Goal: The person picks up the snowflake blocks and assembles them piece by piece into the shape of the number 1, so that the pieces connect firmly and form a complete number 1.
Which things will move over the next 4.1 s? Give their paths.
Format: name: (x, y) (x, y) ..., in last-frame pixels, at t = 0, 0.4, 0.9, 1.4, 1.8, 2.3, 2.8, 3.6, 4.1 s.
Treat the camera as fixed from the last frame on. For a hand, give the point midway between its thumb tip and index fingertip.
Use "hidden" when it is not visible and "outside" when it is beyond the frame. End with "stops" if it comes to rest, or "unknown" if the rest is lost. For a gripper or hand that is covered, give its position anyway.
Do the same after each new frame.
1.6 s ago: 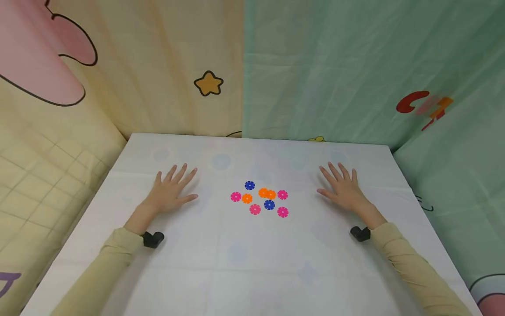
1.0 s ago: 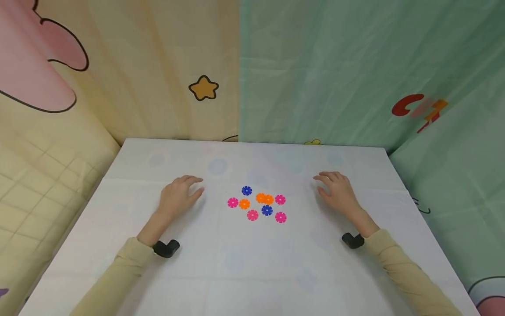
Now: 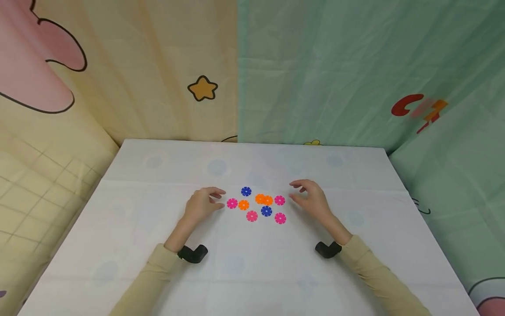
pink snowflake block: (232, 204) (232, 204) (232, 203) (232, 203) (232, 202) (232, 202) (233, 202) (246, 190) (251, 189)
orange snowflake block: (268, 200) (268, 200) (268, 200) (267, 200) (268, 199) (268, 199) (268, 199) (265, 186) (262, 184)
left hand: (223, 200) (227, 201) (230, 203) (229, 204) (230, 204) (229, 203) (230, 202) (242, 190) (250, 188)
right hand: (290, 191) (279, 192) (270, 196) (266, 200) (267, 200) (267, 200) (269, 198) (265, 185) (262, 183)

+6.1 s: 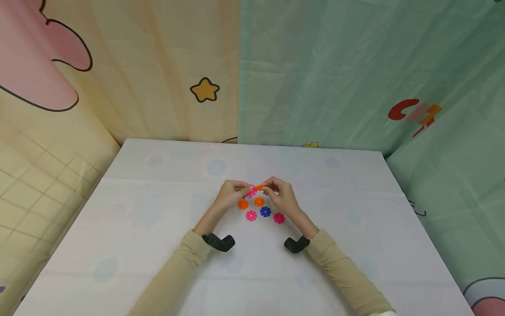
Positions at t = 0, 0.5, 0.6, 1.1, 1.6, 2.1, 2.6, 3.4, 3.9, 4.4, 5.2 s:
pink snowflake block: (252, 191) (254, 192) (254, 192) (253, 192) (248, 191) (236, 190) (231, 189) (231, 193) (233, 195) (236, 197) (239, 194)
orange snowflake block: (258, 188) (259, 188) (259, 189) (259, 187) (254, 185) (240, 181) (235, 180) (235, 182) (237, 185) (241, 187) (249, 187)
blue snowflake block: (246, 192) (246, 192) (246, 192) (246, 192) (246, 192) (246, 192) (246, 192) (246, 191) (250, 192) (255, 187) (260, 180)
left hand: (251, 189) (252, 190) (252, 190) (255, 186) (252, 189) (239, 184) (234, 183) (233, 186) (236, 188) (239, 189) (247, 191)
right hand: (261, 189) (260, 190) (261, 190) (262, 185) (257, 184) (252, 182) (247, 186) (242, 191) (246, 192) (252, 187) (257, 177)

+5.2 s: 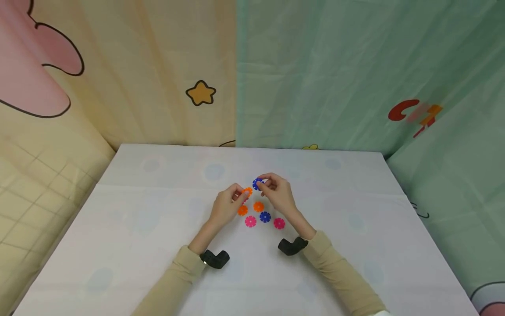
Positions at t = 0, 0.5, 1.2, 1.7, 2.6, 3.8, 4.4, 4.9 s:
orange snowflake block: (248, 191) (249, 191) (249, 191) (249, 192) (247, 197) (238, 198) (237, 193) (240, 193)
blue snowflake block: (258, 184) (257, 186) (257, 186) (257, 188) (255, 193) (246, 194) (244, 188) (249, 188)
right hand: (255, 182) (255, 184) (255, 184) (254, 186) (255, 190) (272, 194) (279, 203) (278, 206)

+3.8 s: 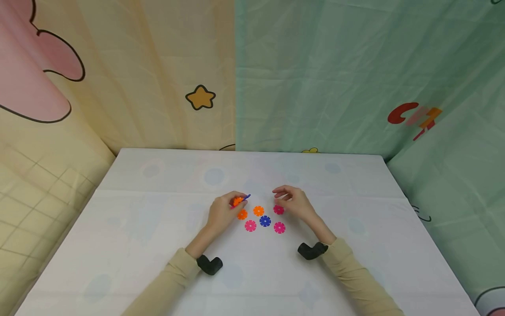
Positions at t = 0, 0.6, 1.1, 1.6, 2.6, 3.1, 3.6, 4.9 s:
orange snowflake block: (238, 202) (237, 196) (240, 196) (241, 196) (252, 199) stops
blue snowflake block: (246, 197) (244, 191) (249, 191) (250, 191) (254, 189) stops
pink snowflake block: (279, 209) (279, 209) (278, 209) (278, 208) (272, 189) (269, 185) (264, 185) (264, 187)
left hand: (245, 200) (243, 194) (247, 194) (249, 194) (253, 193) (254, 196) stops
right hand: (272, 197) (279, 206) (278, 209) (278, 209) (271, 188) (268, 183) (263, 183) (261, 184)

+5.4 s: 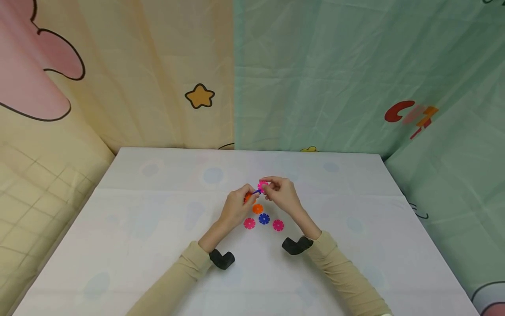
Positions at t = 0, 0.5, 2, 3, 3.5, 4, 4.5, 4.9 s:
blue snowflake block: (256, 192) (256, 189) (249, 190) (245, 189) (243, 188) (239, 189) (241, 192) (242, 195)
pink snowflake block: (263, 187) (262, 187) (257, 189) (252, 184) (250, 183) (248, 184) (248, 186) (249, 189)
orange snowflake block: (257, 209) (257, 209) (257, 209) (257, 209) (257, 208) (258, 207) (262, 192) (262, 185)
left hand: (256, 196) (254, 195) (251, 192) (248, 187) (247, 187) (246, 187) (246, 189) (247, 192)
right hand: (260, 184) (259, 184) (258, 184) (255, 207) (254, 210) (256, 207) (260, 191) (259, 183)

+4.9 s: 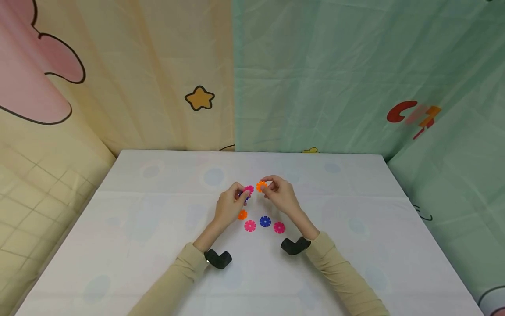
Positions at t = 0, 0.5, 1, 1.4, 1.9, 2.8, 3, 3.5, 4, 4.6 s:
orange snowflake block: (262, 187) (260, 185) (259, 186) (259, 187) (257, 188) (255, 189) (254, 188) (252, 189) (250, 190) (247, 190)
right hand: (259, 185) (258, 183) (256, 183) (257, 185) (257, 185) (257, 187) (257, 186) (259, 196) (260, 210) (262, 220)

